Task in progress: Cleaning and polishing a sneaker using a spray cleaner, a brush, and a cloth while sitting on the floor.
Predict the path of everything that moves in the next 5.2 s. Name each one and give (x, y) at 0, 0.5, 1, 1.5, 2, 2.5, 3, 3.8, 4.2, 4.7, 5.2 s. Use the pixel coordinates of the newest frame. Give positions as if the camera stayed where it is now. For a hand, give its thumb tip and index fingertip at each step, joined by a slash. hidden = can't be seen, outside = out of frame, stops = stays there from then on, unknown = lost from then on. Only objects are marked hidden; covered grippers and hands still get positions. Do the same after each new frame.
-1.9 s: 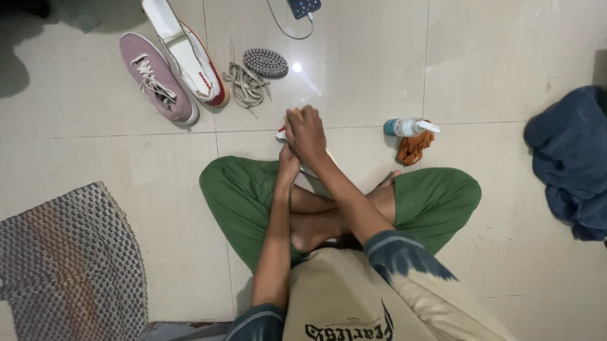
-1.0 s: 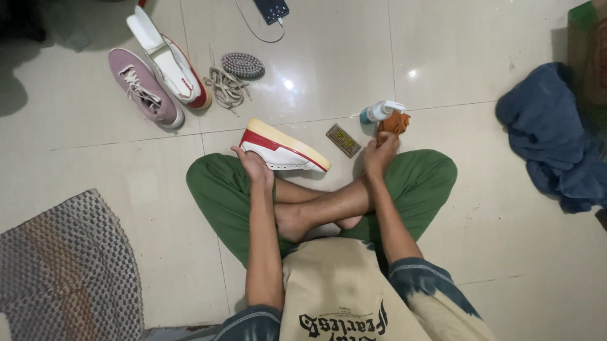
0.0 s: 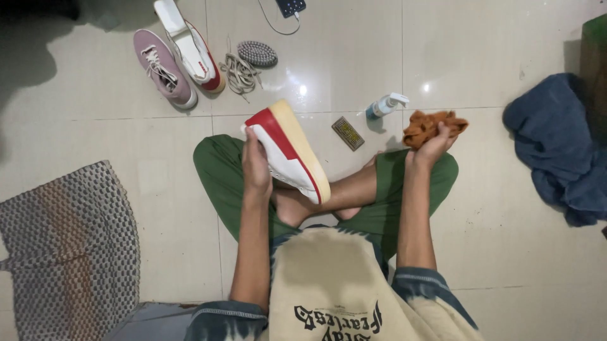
white and red sneaker: (288, 153) (303, 176) (269, 170) (282, 177) (295, 193) (281, 166) (291, 157) (262, 150) (265, 143) (258, 150) (261, 147)
orange cloth: (432, 128) (296, 138) (276, 197) (312, 233) (287, 176) (308, 233) (310, 180) (337, 203) (354, 164) (322, 187) (353, 187)
left hand: (246, 134)/(262, 123) (276, 138)/(296, 149) (234, 150)/(261, 155) (241, 140)/(268, 155) (269, 147)/(292, 167) (238, 138)/(265, 150) (255, 134)/(279, 137) (201, 144)/(216, 133) (193, 146)/(205, 130) (193, 150)/(205, 136) (189, 149)/(204, 133)
right hand: (445, 120)/(457, 115) (315, 142)/(293, 113) (301, 211)/(275, 190) (342, 222)/(330, 224) (316, 169)/(294, 144) (328, 258)/(294, 226) (316, 191)/(295, 153) (348, 230)/(331, 193) (351, 174)/(365, 142) (338, 206)/(322, 179) (367, 192)/(363, 169)

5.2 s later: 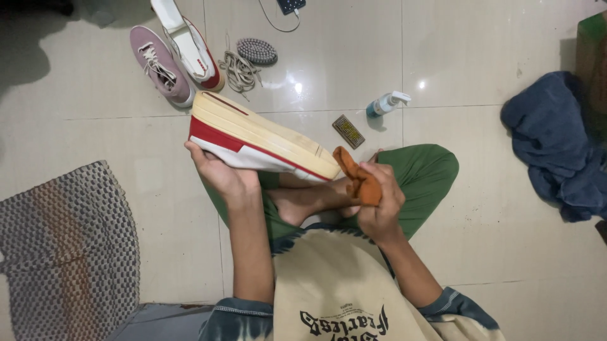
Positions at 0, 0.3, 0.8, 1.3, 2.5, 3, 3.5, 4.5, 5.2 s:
white and red sneaker: (258, 140) (261, 135) (269, 137) (271, 136) (272, 116) (293, 134) (290, 148) (293, 123) (288, 123)
orange cloth: (359, 178) (369, 172) (318, 155) (353, 172) (372, 174) (365, 173) (370, 167) (407, 106) (407, 106)
blue and white spray bottle: (386, 104) (386, 104) (386, 104) (386, 104) (386, 104) (386, 104) (386, 104) (386, 104) (413, 115)
left hand: (184, 142)/(200, 126) (190, 143)/(205, 126) (220, 143)/(230, 124) (202, 142)/(217, 126) (237, 117)/(255, 107) (276, 122)/(289, 129) (282, 149)/(283, 157) (297, 144)/(298, 146) (286, 137)/(288, 143)
right hand: (367, 185)/(362, 162) (373, 172)/(383, 147) (331, 169)/(305, 143) (357, 181)/(344, 158) (368, 164)/(383, 154) (367, 171)/(379, 160) (369, 166)/(388, 161) (359, 120)/(418, 104) (444, 116)/(433, 111)

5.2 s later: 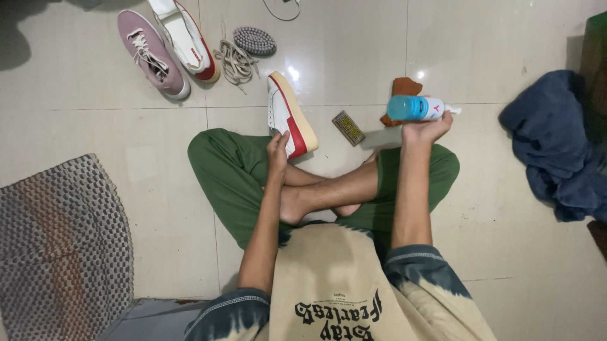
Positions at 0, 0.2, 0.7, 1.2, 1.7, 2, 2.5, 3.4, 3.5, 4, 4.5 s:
blue and white spray bottle: (420, 108) (358, 141) (346, 161) (372, 142) (391, 129) (394, 128) (393, 137) (364, 184) (375, 178) (349, 167) (342, 195)
right hand: (449, 109)/(438, 104) (376, 118)/(369, 120) (353, 140)/(337, 145) (370, 123)/(377, 113) (390, 103)/(393, 110) (400, 103)/(394, 107) (406, 116)/(393, 119) (370, 165)/(350, 153) (390, 157)/(370, 146) (362, 146)/(349, 139) (350, 167)/(334, 165)

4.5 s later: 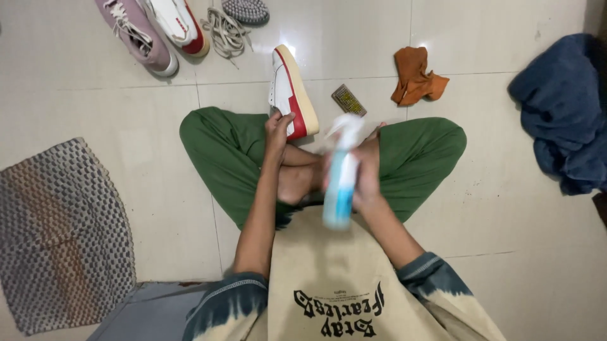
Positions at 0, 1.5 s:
blue and white spray bottle: (341, 177) (333, 148)
right hand: (350, 146)/(333, 145) (319, 141)/(320, 114)

